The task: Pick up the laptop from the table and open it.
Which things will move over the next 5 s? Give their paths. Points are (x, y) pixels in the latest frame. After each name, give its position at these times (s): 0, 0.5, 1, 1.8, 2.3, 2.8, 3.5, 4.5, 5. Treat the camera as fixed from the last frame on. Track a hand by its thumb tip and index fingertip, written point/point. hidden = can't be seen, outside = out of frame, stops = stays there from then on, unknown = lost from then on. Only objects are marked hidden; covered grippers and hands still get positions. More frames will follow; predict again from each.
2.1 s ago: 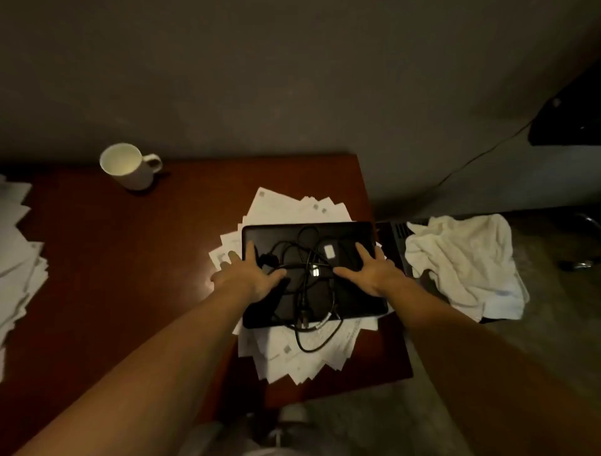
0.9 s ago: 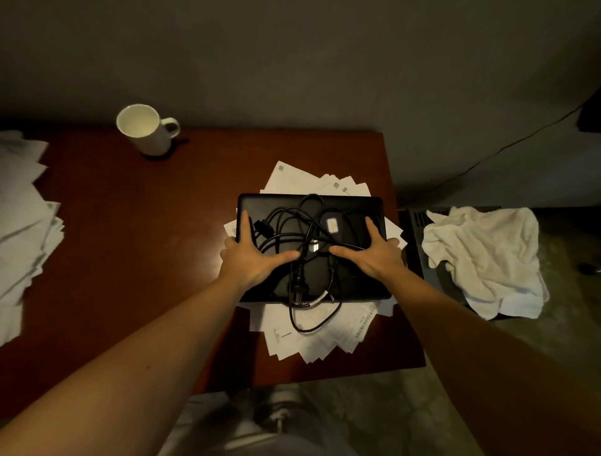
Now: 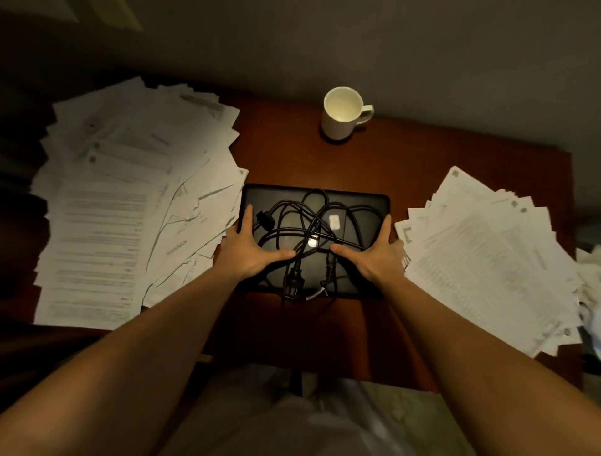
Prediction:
black power cord with adapter: (310, 240) (309, 235) (317, 229) (316, 238) (252, 221) (173, 216) (163, 216) (157, 216) (157, 216)
left hand: (296, 251)/(248, 203) (290, 240)/(244, 225) (302, 239)/(291, 235) (304, 226)/(304, 228) (229, 195)/(242, 198) (142, 193)/(146, 200) (147, 166)/(110, 161) (289, 274)/(275, 230) (291, 290)/(285, 240)
right hand: (333, 244)/(391, 215) (328, 239)/(385, 210) (329, 241)/(338, 243) (326, 218)/(327, 224) (254, 190)/(245, 201) (164, 174)/(163, 212) (163, 156)/(183, 159) (327, 286)/(342, 240) (329, 296)/(344, 257)

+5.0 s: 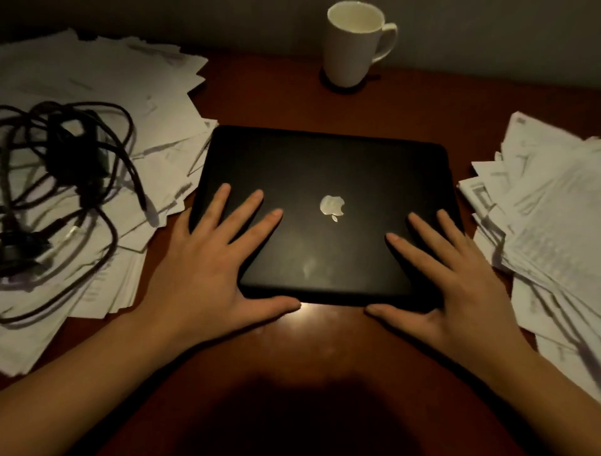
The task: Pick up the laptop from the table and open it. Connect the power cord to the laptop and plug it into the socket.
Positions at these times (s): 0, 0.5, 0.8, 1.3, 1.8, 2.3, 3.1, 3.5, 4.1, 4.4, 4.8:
black laptop: (331, 212) (331, 212) (331, 212) (331, 212) (335, 208) (336, 218) (342, 183) (338, 166) (333, 137) stops
left hand: (297, 299)/(279, 210) (303, 311)/(279, 206) (301, 307)/(273, 203) (317, 307)/(298, 217) (316, 294)/(288, 225) (321, 281)/(287, 218) (339, 97)/outside (354, 98)/outside outside outside (308, 82)/outside
right hand: (373, 305)/(388, 232) (372, 313)/(397, 227) (371, 307)/(403, 220) (373, 312)/(400, 232) (371, 376)/(370, 318) (369, 384)/(366, 316) (365, 330)/(361, 286) (371, 214)/(392, 169) (352, 215)/(367, 164) (350, 219)/(367, 165) (346, 225)/(364, 167)

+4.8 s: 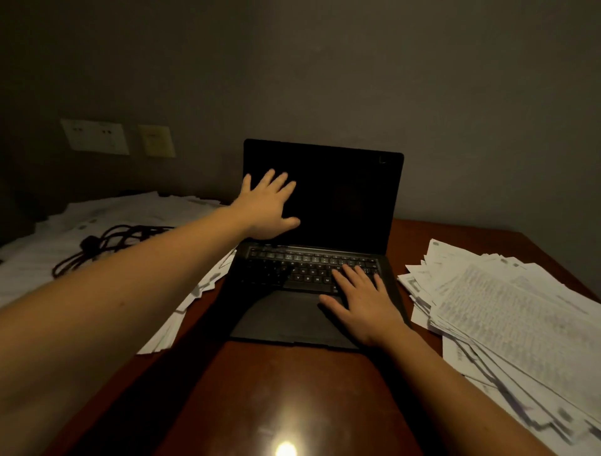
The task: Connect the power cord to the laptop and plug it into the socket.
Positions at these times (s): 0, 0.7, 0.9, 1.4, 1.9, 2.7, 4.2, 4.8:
black power cord with adapter: (113, 241) (113, 241) (113, 241) (100, 263) (95, 261) (95, 264) (113, 261) (99, 253)
left hand: (299, 217)/(294, 177) (123, 261)/(117, 232) (112, 257)/(121, 239) (109, 248)/(117, 237) (82, 250)/(87, 245) (73, 243)/(68, 251) (115, 258)/(118, 260) (101, 231)/(101, 201)
right hand: (322, 294)/(334, 265) (198, 249)/(211, 248) (156, 260)/(162, 237) (163, 240)/(166, 241) (177, 202)/(176, 204) (168, 216)/(164, 237) (193, 212)/(188, 203) (174, 159)/(188, 142)

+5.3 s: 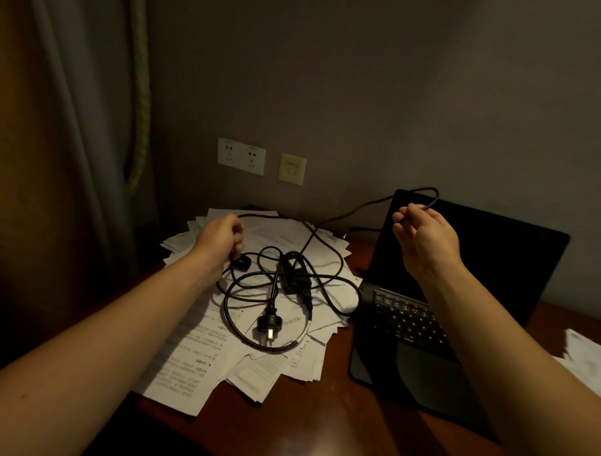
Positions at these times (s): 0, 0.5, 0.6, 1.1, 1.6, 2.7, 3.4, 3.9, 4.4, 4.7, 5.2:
black power cord with adapter: (293, 280) (305, 275) (304, 276) (309, 289) (304, 270) (328, 277) (318, 288) (318, 282) (323, 283) (330, 283) (322, 282)
left hand: (238, 222)/(244, 229) (252, 189)/(266, 184) (243, 189)/(255, 181) (314, 217)/(323, 205) (393, 280)/(391, 261) (404, 159)/(410, 133) (427, 165)/(415, 170) (569, 342)/(558, 353) (563, 349)/(567, 363) (567, 354)/(571, 364) (551, 348)/(555, 361)
right hand: (410, 205)/(408, 204) (467, 198)/(445, 193) (483, 202)/(467, 197) (492, 209)/(473, 207) (540, 211)/(519, 205) outside (594, 290)/(580, 281) (566, 311)/(542, 303) (578, 311)/(587, 305) (562, 308)/(559, 290) (524, 322)/(512, 295)

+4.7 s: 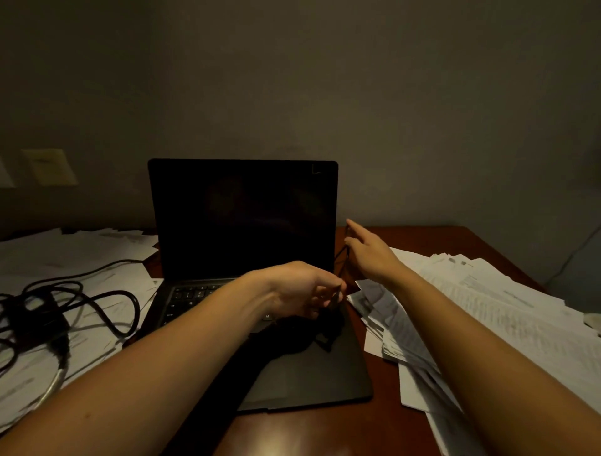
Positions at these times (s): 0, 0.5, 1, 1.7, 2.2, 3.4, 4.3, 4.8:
black power cord with adapter: (42, 320) (40, 321) (71, 314) (66, 318) (60, 317) (78, 310) (77, 308) (84, 306)
left hand: (344, 283)/(347, 292) (343, 278)/(350, 289) (348, 272)/(353, 282) (332, 268)/(337, 267) (359, 315)/(326, 274) (354, 315)/(326, 276) stops
right hand: (350, 235)/(350, 217) (335, 257)/(322, 235) (366, 289)/(350, 279) (367, 295)/(356, 280) (361, 292)/(353, 275) (355, 296)/(348, 288) (357, 308)/(340, 283) (358, 309)/(341, 290)

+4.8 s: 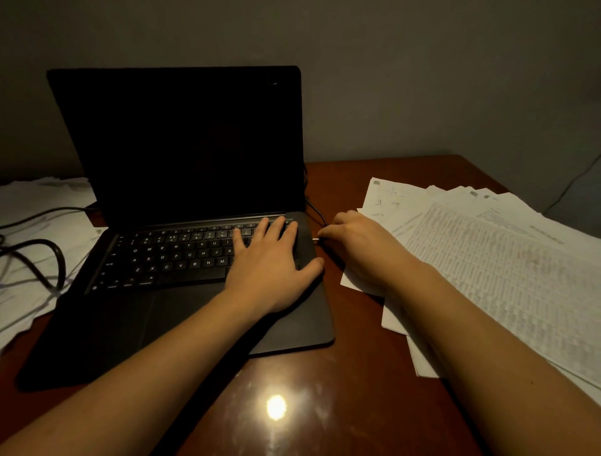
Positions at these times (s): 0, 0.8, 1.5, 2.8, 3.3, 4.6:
black power cord with adapter: (17, 261) (5, 262) outside outside outside outside
left hand: (322, 252)/(295, 214) (315, 248)/(295, 213) (316, 248)/(303, 214) (190, 246)/(175, 199) outside outside
right hand: (330, 246)/(311, 228) (331, 232)/(320, 209) (326, 230)/(313, 206) (211, 251)/(220, 223) outside outside

